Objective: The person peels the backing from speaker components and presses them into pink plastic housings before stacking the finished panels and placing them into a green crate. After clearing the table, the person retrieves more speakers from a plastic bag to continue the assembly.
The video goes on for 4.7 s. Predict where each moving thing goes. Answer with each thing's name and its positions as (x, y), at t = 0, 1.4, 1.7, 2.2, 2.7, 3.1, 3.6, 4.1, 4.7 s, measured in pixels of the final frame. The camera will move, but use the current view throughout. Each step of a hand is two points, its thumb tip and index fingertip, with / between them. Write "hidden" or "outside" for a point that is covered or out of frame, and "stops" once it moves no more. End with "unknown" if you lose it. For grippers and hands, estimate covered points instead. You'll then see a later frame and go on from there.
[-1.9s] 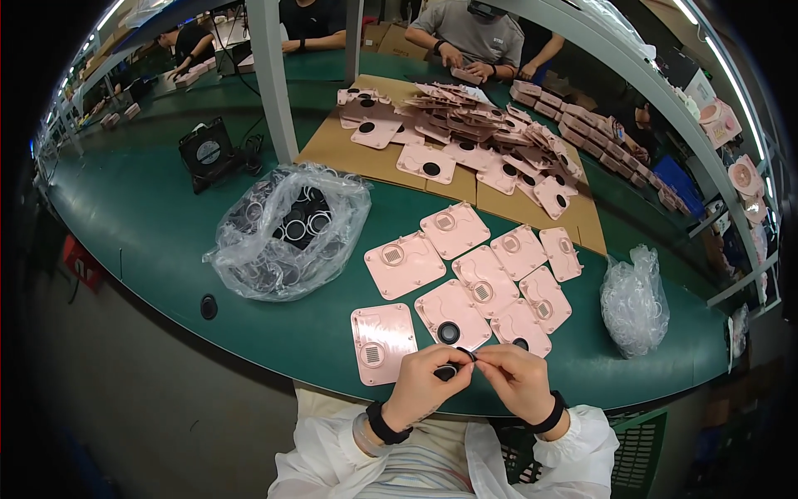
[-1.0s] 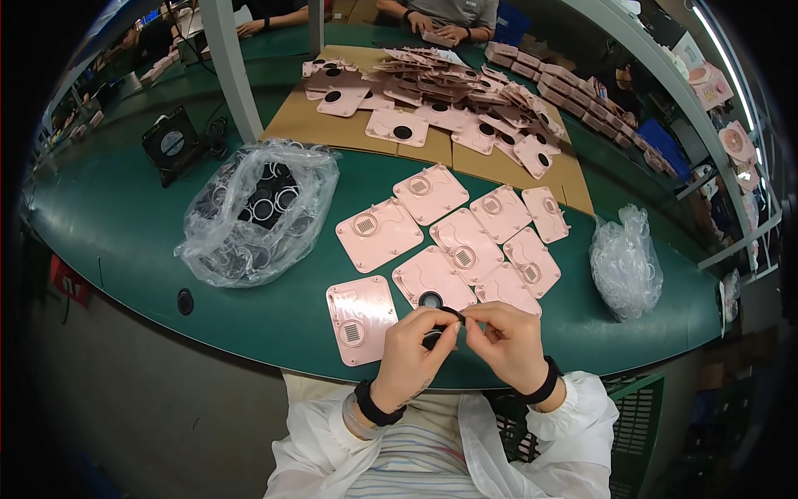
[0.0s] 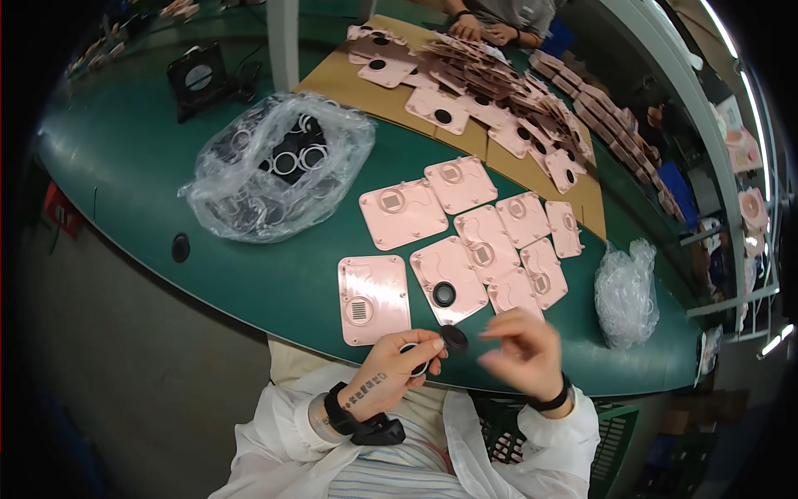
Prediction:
black round speaker: (454, 337) (363, 311) stops
black round speaker: hidden hidden hidden hidden (481, 316) (495, 333) (499, 304) (506, 321) (497, 319)
handful of black round speakers: (414, 359) hidden hidden (362, 341) (450, 322) (466, 342) (463, 349) (453, 352) (364, 347)
left hand: (439, 342)/(444, 347) (351, 385)/(357, 352) (350, 360)/(353, 339) (345, 308)/(377, 324) (428, 285)/(467, 294) (457, 307)/(477, 317) (456, 363)/(461, 336) (458, 359)/(458, 335) (392, 342)/(390, 340)
right hand: (520, 357)/(521, 337) (370, 311)/(380, 291) (368, 305)/(385, 282) (387, 359)/(387, 344) (497, 329)/(502, 319) (509, 333)/(517, 328) (517, 310)/(517, 305) (516, 331)/(526, 326) (513, 325)/(519, 322)

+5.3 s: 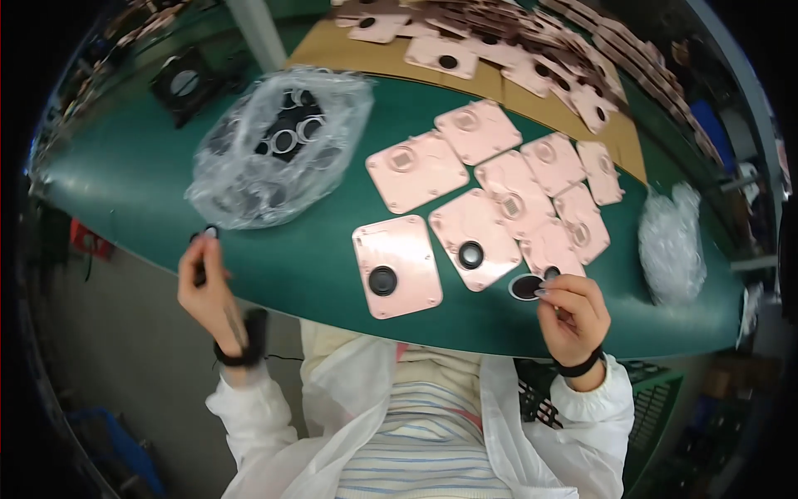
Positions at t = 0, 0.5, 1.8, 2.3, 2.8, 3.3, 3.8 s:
black round speaker: (527, 287) (524, 306) (494, 309) (493, 308) (493, 307) stops
handful of black round speakers: (440, 342) (483, 355) (461, 329) (458, 331) (462, 329) stops
left hand: (224, 246)/(216, 238) (503, 329)/(512, 321) (487, 323)/(490, 318) (486, 323)/(487, 319) (487, 321)/(487, 314) stops
right hand: (547, 297)/(551, 290) (536, 324)/(539, 322) (513, 323)/(513, 311) (511, 323)/(512, 312) (510, 325)/(511, 315) (512, 322)/(511, 309) (507, 321)/(511, 304)

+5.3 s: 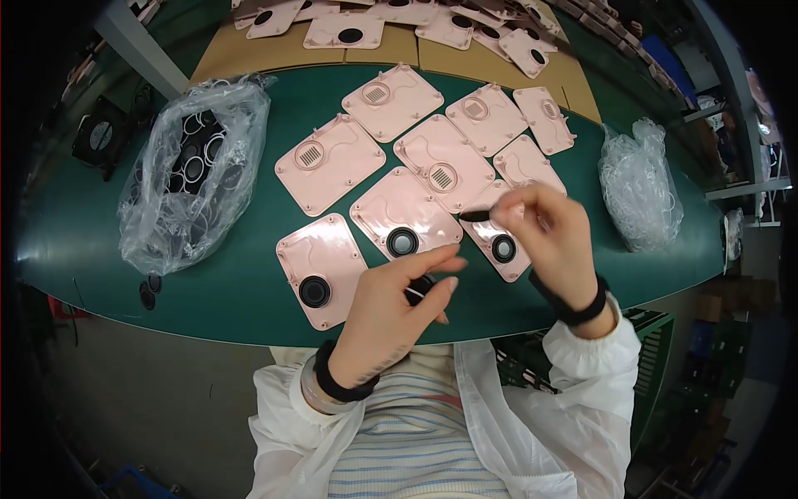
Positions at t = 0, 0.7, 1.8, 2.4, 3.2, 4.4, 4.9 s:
black round speaker: (475, 216) (445, 176) stops
black round speaker: hidden hidden hidden (406, 236) (487, 254) (467, 274) (464, 270)
handful of black round speakers: (420, 291) hidden hidden (377, 259) (437, 276) (429, 295) (431, 294)
left hand: (447, 284)/(451, 267) (420, 245)/(424, 213) (416, 249)/(427, 212) (371, 201)/(419, 188) (465, 265)/(468, 261) (462, 285)/(463, 276) (461, 288)/(461, 279)
right hand: (494, 225)/(499, 216) (458, 175)/(463, 173) (447, 175)/(467, 161) (443, 229)/(449, 202) (501, 263)/(502, 255) (490, 287)/(488, 274) (489, 286)/(488, 274)

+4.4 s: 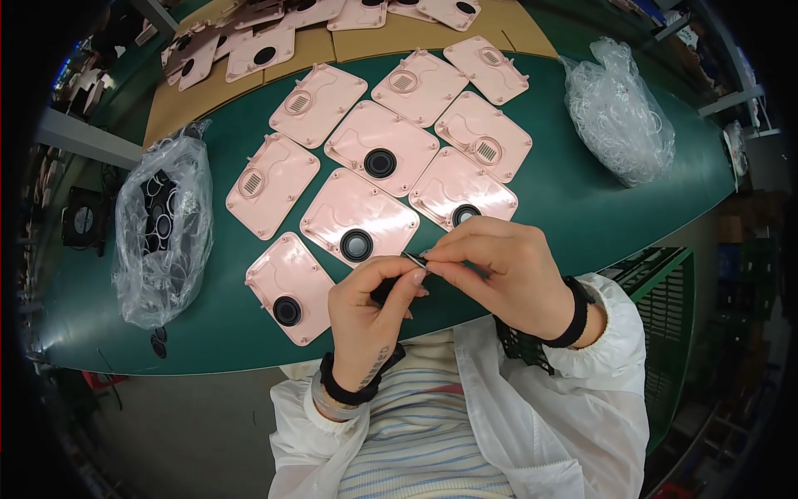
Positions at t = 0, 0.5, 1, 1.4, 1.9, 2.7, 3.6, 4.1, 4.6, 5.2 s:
black round speaker: (416, 261) (413, 257) (413, 259) (411, 254) (415, 257) (415, 257) (499, 140) (491, 146) (487, 148) (491, 153)
handful of black round speakers: (384, 291) (387, 289) (384, 284) (387, 287) (389, 287) (384, 285) (434, 292) hidden hidden hidden
left hand: (416, 274)/(417, 263) (418, 276)/(417, 266) (417, 273)/(417, 266) (418, 272)/(420, 266) (420, 275)/(416, 269) (414, 270)/(413, 266) (456, 276)/(463, 264) (457, 287)/(462, 264) (460, 291)/(464, 268) (448, 281)/(451, 257)
right hand: (444, 269)/(436, 256) (445, 269)/(438, 256) (444, 272)/(436, 257) (445, 273)/(439, 260) (443, 272)/(437, 255) (438, 244)/(430, 222) (510, 155)/(511, 151) (500, 153)/(503, 150) (496, 159)/(503, 152) (520, 175)/(507, 141)

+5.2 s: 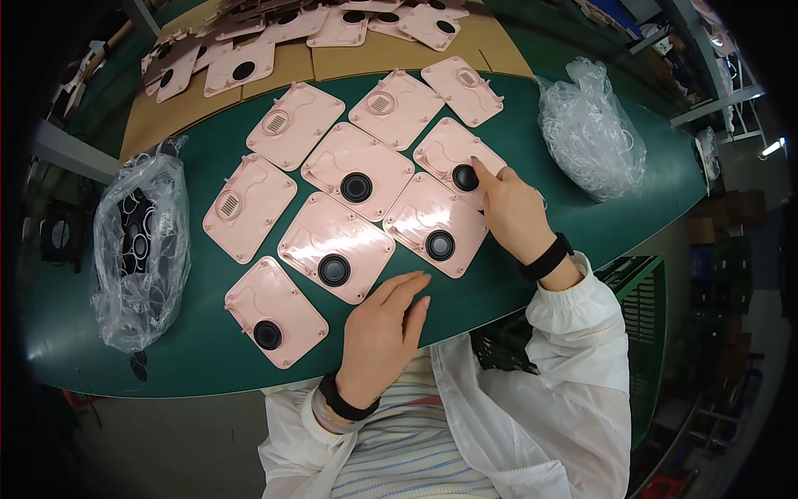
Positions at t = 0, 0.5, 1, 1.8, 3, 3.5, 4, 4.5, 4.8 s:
black round speaker: hidden hidden (385, 287) (387, 287) (395, 278) (391, 282) (393, 279) (395, 266) (405, 269)
handful of black round speakers: hidden (390, 299) hidden hidden (373, 312) (368, 311) (380, 319) (375, 313) (376, 320)
left hand: (423, 301)/(426, 278) (395, 281)/(410, 265) (321, 267)/(389, 245) (339, 277)/(391, 245) (402, 294)/(401, 286) (400, 294)/(396, 291) (399, 293)/(395, 288) (398, 291)/(392, 286) (397, 298)/(393, 294)
right hand: (492, 194)/(480, 160) (492, 200)/(483, 163) (440, 238)/(438, 212) (396, 300)/(400, 285) (422, 285)/(414, 273) (419, 291)/(410, 281) (418, 289)/(413, 278) (418, 289)/(418, 276) (435, 277)/(435, 260)

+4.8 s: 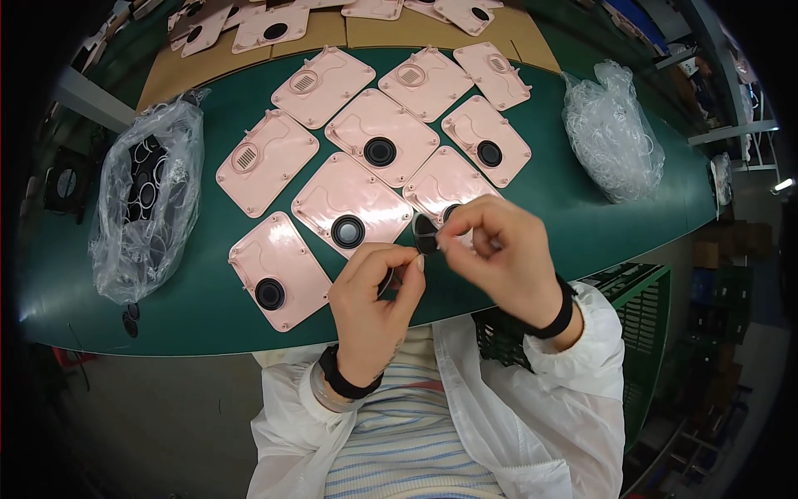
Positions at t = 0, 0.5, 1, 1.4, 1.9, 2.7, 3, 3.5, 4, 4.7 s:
black round speaker: (425, 233) (428, 242) (373, 244) (285, 130) (265, 148) (265, 147) (265, 147) (259, 152) stops
handful of black round speakers: (389, 283) (388, 273) (333, 279) hidden hidden hidden hidden hidden hidden hidden
left hand: (413, 262)/(410, 258) (415, 258)/(413, 252) (364, 264)/(379, 263) (231, 236)/(238, 203) (249, 219)/(250, 184) (252, 218)/(248, 186) (252, 218)/(247, 185) (254, 214)/(254, 182) (257, 219)/(251, 184) (261, 193)/(259, 188)
right hand: (453, 247)/(456, 228) (452, 244)/(449, 214) (396, 262)/(396, 241) (291, 123)/(301, 120) (266, 141)/(275, 138) (267, 139)/(275, 136) (267, 139)/(275, 137) (266, 151)/(278, 140) (269, 155)/(287, 127) (267, 146)/(287, 131)

